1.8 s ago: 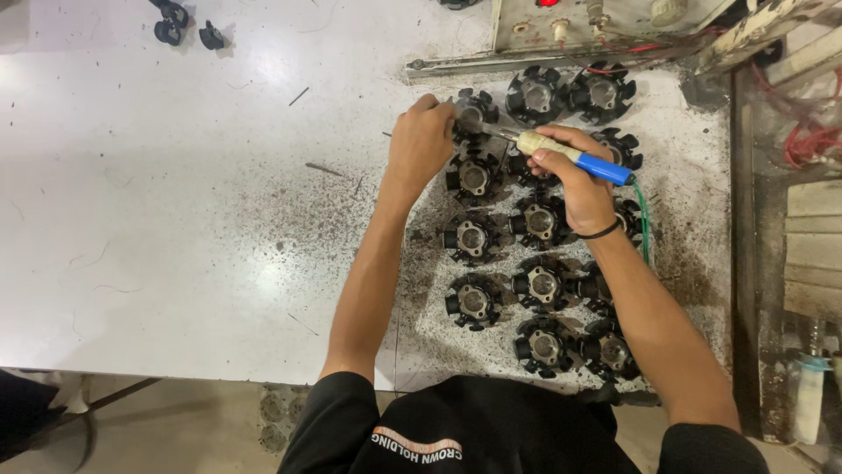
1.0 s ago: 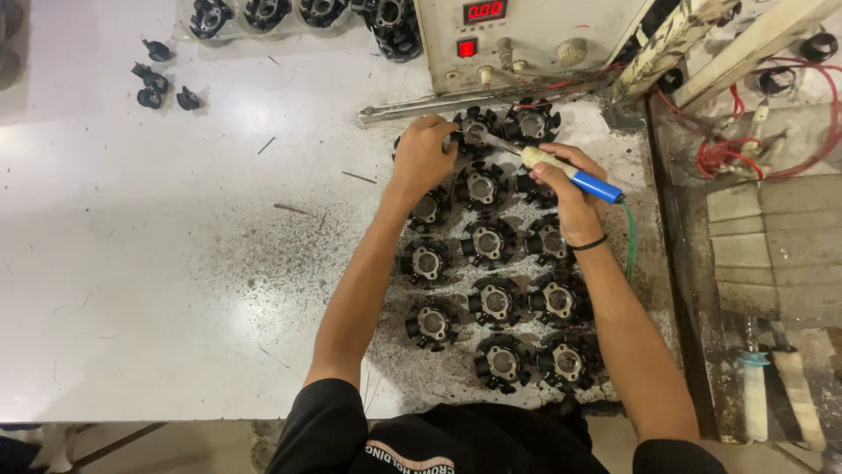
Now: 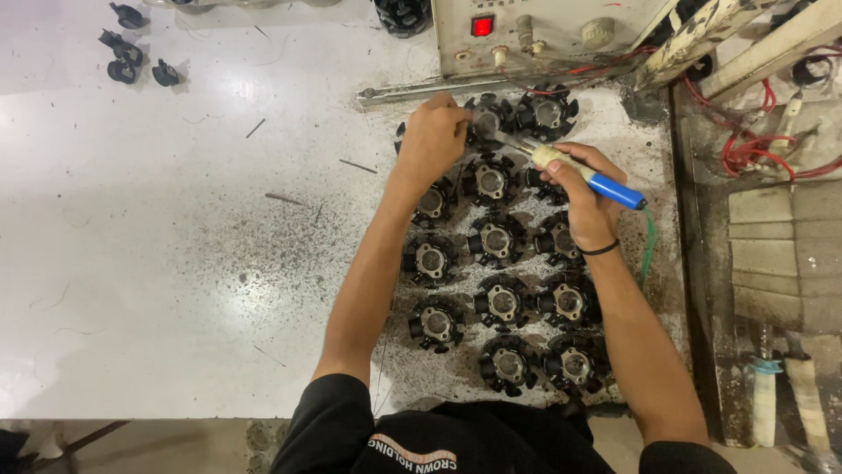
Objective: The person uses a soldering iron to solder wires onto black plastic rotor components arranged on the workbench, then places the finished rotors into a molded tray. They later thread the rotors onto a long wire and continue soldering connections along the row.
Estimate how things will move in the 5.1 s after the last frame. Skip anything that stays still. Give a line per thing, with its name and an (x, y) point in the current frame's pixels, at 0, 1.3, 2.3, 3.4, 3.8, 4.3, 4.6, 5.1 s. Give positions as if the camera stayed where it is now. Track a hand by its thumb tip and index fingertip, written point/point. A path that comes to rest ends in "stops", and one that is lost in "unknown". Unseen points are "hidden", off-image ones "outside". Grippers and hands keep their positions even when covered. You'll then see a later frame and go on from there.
blue-handled soldering iron: (570, 167) (579, 250) (575, 244) (613, 248) (584, 306) (591, 302) stops
thin solder wire: (471, 124) (474, 198) (477, 196) (468, 201) (484, 259) stops
left hand: (464, 120)/(473, 117) (459, 205)/(469, 198) (469, 200)/(477, 195) (463, 204)/(462, 200) (474, 265)/(480, 256) stops
right hand: (557, 163)/(557, 145) (570, 250)/(571, 229) (560, 245)/(560, 223) (599, 251)/(600, 227) (570, 308)/(571, 284) (577, 301)/(574, 277) (577, 305)/(573, 282) (581, 306)/(579, 284)

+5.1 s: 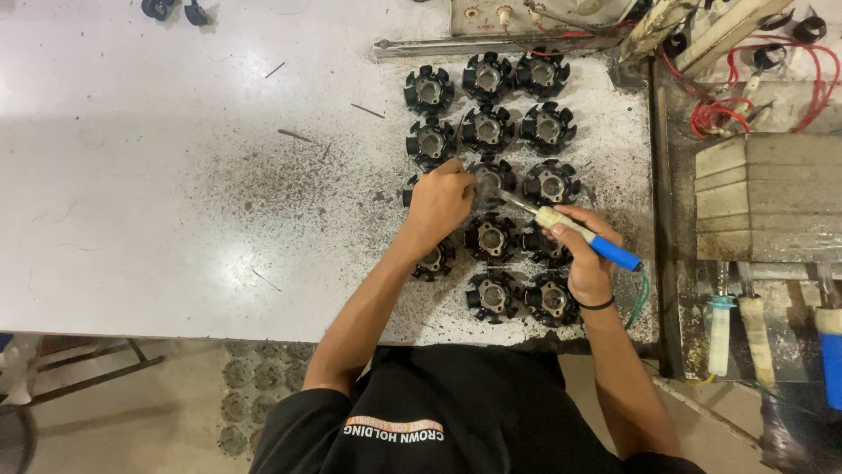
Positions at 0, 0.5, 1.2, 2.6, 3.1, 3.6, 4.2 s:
blue-handled soldering iron: (570, 229) (568, 227) (568, 301) (575, 298) (578, 297) (577, 360) (574, 370)
thin solder wire: (475, 184) (476, 181) (475, 240) (478, 238) (481, 233) (473, 284) (474, 299)
left hand: (466, 189)/(471, 184) (466, 183)/(472, 177) (465, 247)/(472, 240) (461, 245)/(471, 239) (461, 242)/(472, 234) (461, 300)/(471, 282) (465, 307)/(470, 301)
right hand: (560, 227)/(560, 208) (558, 226)/(557, 208) (561, 302)/(563, 280) (568, 299)/(568, 277) (570, 298)/(568, 274) (567, 356)/(562, 335) (567, 362)/(560, 345)

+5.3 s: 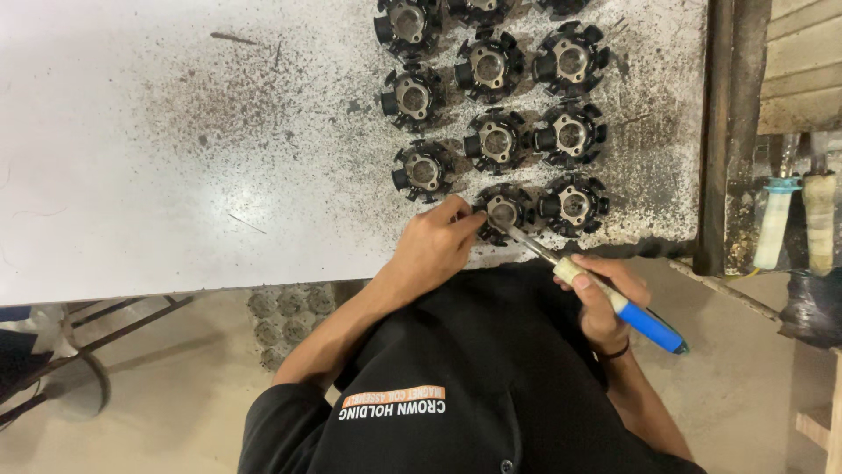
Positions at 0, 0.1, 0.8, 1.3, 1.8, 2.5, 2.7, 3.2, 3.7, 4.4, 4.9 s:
blue-handled soldering iron: (595, 288) (598, 284) (604, 280) (602, 281) (673, 276) (667, 285) (662, 290) (666, 290) (669, 287) (662, 229) (657, 210)
thin solder wire: (487, 219) (487, 218) (488, 216) (488, 214) (561, 191) (557, 214) (556, 212) (557, 212) (557, 210) (558, 134) (552, 136)
left hand: (473, 231)/(484, 219) (473, 227)/(484, 216) (477, 236)/(482, 220) (480, 226)/(484, 216) (521, 215)/(555, 188) (544, 221)/(554, 211) (540, 226)/(556, 210) (541, 226)/(553, 209) (540, 223)/(554, 209) (533, 143)/(565, 121) (539, 144)/(544, 138)
right hand: (584, 274)/(578, 256) (589, 274)/(578, 257) (602, 272)/(591, 254) (598, 270)/(586, 252) (677, 275)/(668, 251) (665, 283)/(653, 265) (662, 284)/(648, 266) (670, 288)/(656, 269) (669, 285)/(657, 267) (666, 223)/(662, 202) (656, 208)/(650, 189)

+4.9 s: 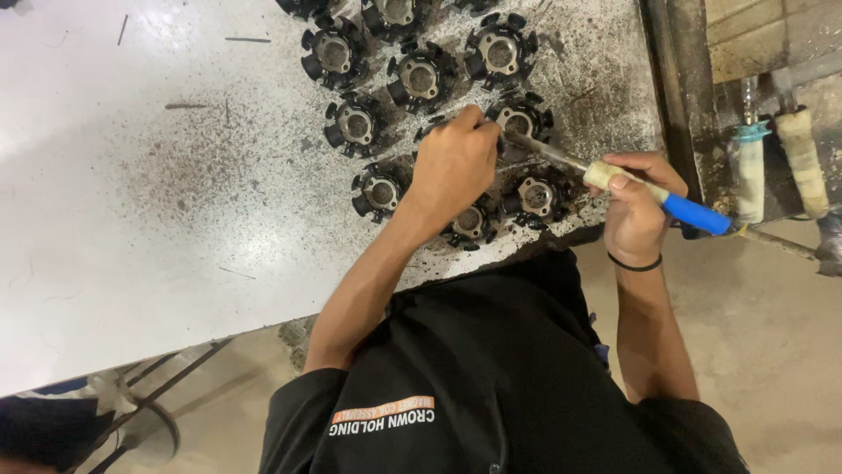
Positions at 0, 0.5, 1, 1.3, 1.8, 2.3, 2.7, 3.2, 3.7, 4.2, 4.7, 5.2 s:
blue-handled soldering iron: (624, 183) (622, 182) (623, 184) (623, 180) (657, 123) (610, 105) (610, 95) (612, 97) (608, 97) (626, 97) (583, 17) (569, 14)
thin solder wire: (500, 132) (498, 134) (496, 133) (498, 131) (486, 95) (474, 57) (480, 60) (477, 60) (478, 61) (476, 55) (384, 237) (377, 199)
left hand: (489, 142)/(492, 135) (490, 143)/(492, 140) (486, 144)/(494, 138) (486, 142)/(491, 135) (479, 134)/(492, 118) (461, 77)/(468, 60) (471, 66)/(475, 59) (468, 67)/(472, 65) (469, 69)/(473, 64) (471, 60)/(470, 57) outside outside
right hand: (620, 181)/(613, 162) (619, 179)/(610, 160) (623, 180)/(614, 161) (622, 177)/(614, 159) (658, 114)/(653, 96) (603, 97)/(595, 82) (602, 84)/(595, 73) (606, 86)/(595, 76) (604, 88)/(595, 74) (622, 85)/(611, 72) (570, 2)/outside (557, 4)/outside

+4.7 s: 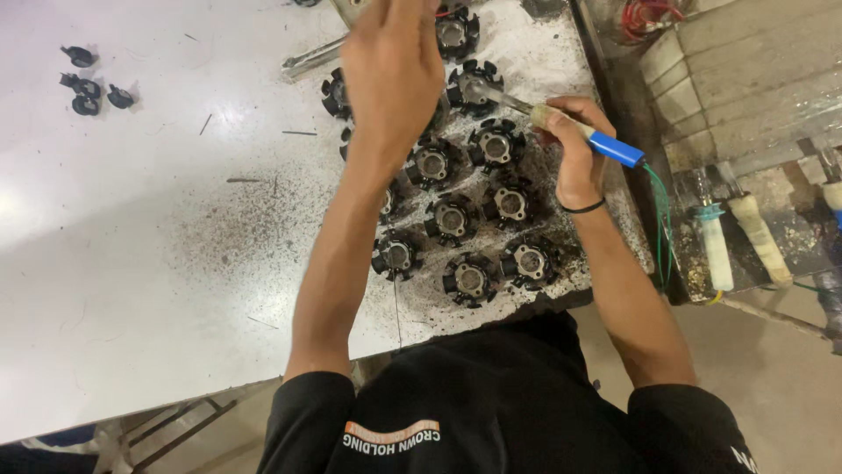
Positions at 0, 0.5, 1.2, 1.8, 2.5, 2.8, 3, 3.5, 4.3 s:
blue-handled soldering iron: (563, 124) (552, 121) (556, 117) (553, 117) (551, 119) (552, 119) (551, 120) (532, 57) (530, 66)
thin solder wire: (396, 290) (393, 262) (399, 251) (402, 248) (404, 245) (404, 244) (405, 246) (384, 183) (384, 205)
left hand: (425, 7)/outside (446, 94)/(454, 87) (453, 92)/(456, 89) (447, 95)/(453, 89) (451, 93)/(459, 85) (452, 92)/(457, 88) (450, 90)/(454, 89) outside (430, 38)/(436, 32)
right hand: (551, 113)/(549, 105) (542, 114)/(537, 104) (546, 110)/(541, 101) (541, 111)/(535, 101) (542, 110)/(535, 99) (540, 111)/(533, 99) (543, 111)/(539, 99) (521, 47)/(517, 39) (521, 56)/(517, 47)

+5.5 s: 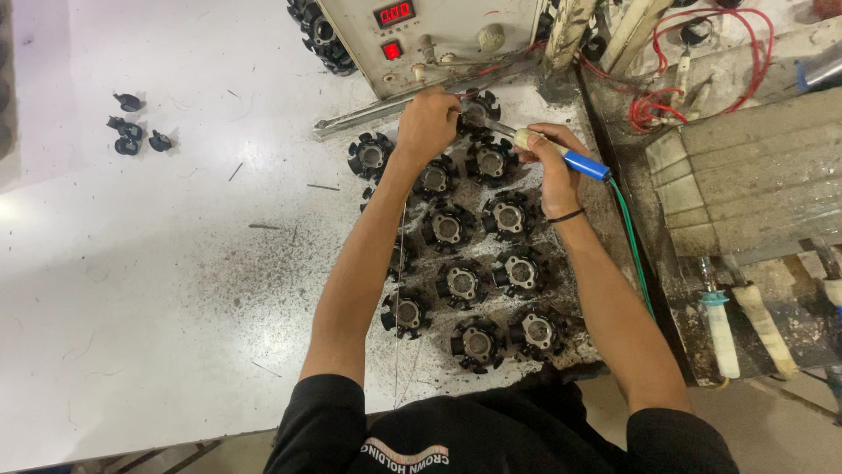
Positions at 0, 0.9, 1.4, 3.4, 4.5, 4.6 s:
blue-handled soldering iron: (543, 145) (552, 143) (615, 205) (812, 349) stops
thin solder wire: (400, 257) (383, 261) (295, 291) hidden hidden hidden
red test leads with probes: (662, 101) (662, 101) (662, 101) (736, 2) outside (682, 361)
left hand: (454, 112)/(457, 111) (411, 123)/(411, 113) (303, 279)/(298, 278) (320, 275)/(331, 274) (501, 436)/(518, 451) (426, 378)/(444, 383)
right hand: (535, 137)/(531, 128) (545, 133)/(541, 123) (596, 197)/(604, 172) outside (805, 383)/(836, 372) (666, 362)/(670, 342)

